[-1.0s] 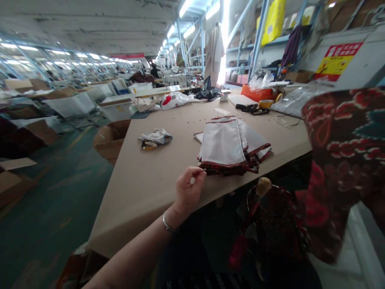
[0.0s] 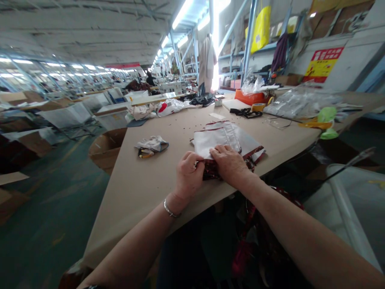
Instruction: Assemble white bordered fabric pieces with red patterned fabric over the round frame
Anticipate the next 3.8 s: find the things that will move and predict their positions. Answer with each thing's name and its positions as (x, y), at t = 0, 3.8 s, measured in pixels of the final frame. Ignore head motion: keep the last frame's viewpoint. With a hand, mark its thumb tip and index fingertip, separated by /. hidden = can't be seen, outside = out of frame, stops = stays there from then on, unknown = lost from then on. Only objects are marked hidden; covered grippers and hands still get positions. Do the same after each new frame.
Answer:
red patterned fabric pouch with white lining: (214, 144) (276, 221)
left hand: (199, 163)/(204, 163) (206, 160)/(212, 158)
right hand: (218, 158)/(213, 151) (283, 204)/(286, 203)

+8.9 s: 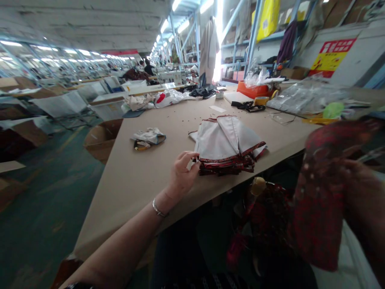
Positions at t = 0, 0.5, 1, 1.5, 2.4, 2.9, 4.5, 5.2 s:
red patterned fabric pouch with white lining: (325, 189) (278, 229) (278, 229) (278, 229) (278, 229) (278, 229) (278, 229) hidden
red patterned fabric pouch with white lining: (214, 141) (214, 141) (209, 141) (221, 155) (177, 176) (206, 217) (237, 193) (259, 209)
left hand: (197, 163)/(201, 157) (202, 160)/(208, 157) (204, 153)/(208, 156) (203, 175)/(200, 175) (175, 184)/(166, 180) (218, 228)/(216, 239) (225, 194)/(229, 194) (244, 165)/(246, 164)
right hand: (326, 173)/(321, 172) (285, 184)/(286, 175) (226, 148)/(221, 145) (244, 180)/(231, 168) (207, 167)/(202, 158) (231, 228)/(232, 235) (259, 201)/(255, 192) unknown

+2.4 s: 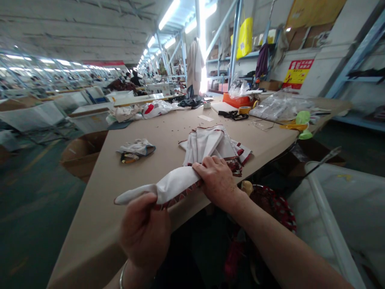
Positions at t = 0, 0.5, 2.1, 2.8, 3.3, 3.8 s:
red patterned fabric pouch with white lining: (168, 188) (199, 227) (229, 199) (249, 213) (274, 230) (274, 230)
red patterned fabric pouch with white lining: hidden (215, 154) (215, 154) (215, 154) (217, 146) (208, 177)
left hand: (167, 196)/(157, 193) (211, 235)/(210, 247) (217, 202)/(221, 201) (231, 171)/(233, 170) (227, 162)/(225, 166) (220, 202)/(215, 214)
right hand: (198, 176)/(192, 168) (223, 234)/(224, 241) (250, 205)/(245, 197) unknown

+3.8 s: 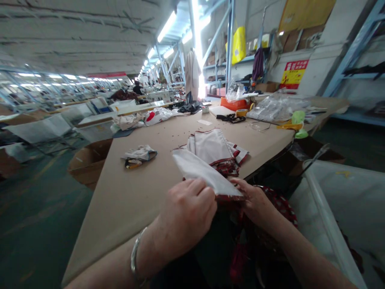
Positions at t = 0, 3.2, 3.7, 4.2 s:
red patterned fabric pouch with white lining: (205, 175) (232, 193) (251, 208) (267, 221)
left hand: (214, 196)/(209, 207) (227, 198)/(226, 192) (213, 155)/(212, 149) (200, 164)/(205, 163)

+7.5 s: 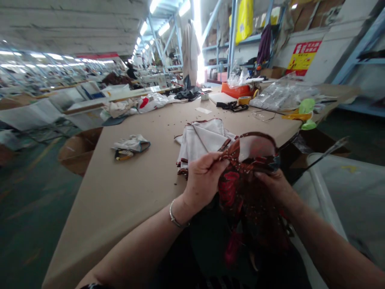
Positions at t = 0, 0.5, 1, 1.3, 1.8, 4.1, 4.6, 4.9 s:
red patterned fabric pouch with white lining: (248, 177) (267, 209) (266, 220) (266, 220) (266, 220) hidden hidden hidden
red patterned fabric pouch with white lining: (208, 136) (208, 136) (216, 130) (222, 132) (202, 160) (243, 188) (252, 187) (256, 199)
left hand: (225, 160)/(229, 157) (225, 141)/(226, 135) (220, 134)/(223, 138) (207, 135)/(211, 139) (191, 191)/(198, 195) (226, 179)/(226, 179) (236, 184)/(233, 182) (191, 170)/(195, 164)
right hand: (255, 170)/(248, 168) (272, 190)/(271, 191) (264, 176)/(259, 174) (220, 155)/(220, 140) (234, 176)/(222, 165) (248, 186)/(242, 187) (250, 186)/(246, 181) unknown

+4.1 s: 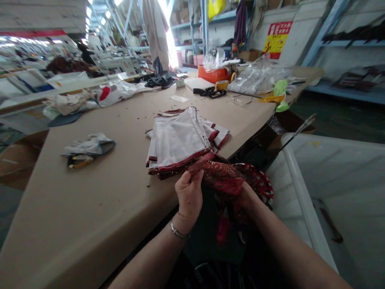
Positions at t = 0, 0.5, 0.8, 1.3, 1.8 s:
red patterned fabric pouch with white lining: (221, 181) (229, 179) (232, 192) (240, 218) (240, 218)
left hand: (202, 174)/(203, 174) (210, 180)/(206, 180) (158, 171)/(161, 164) (161, 166)/(168, 166) (158, 177)/(162, 177)

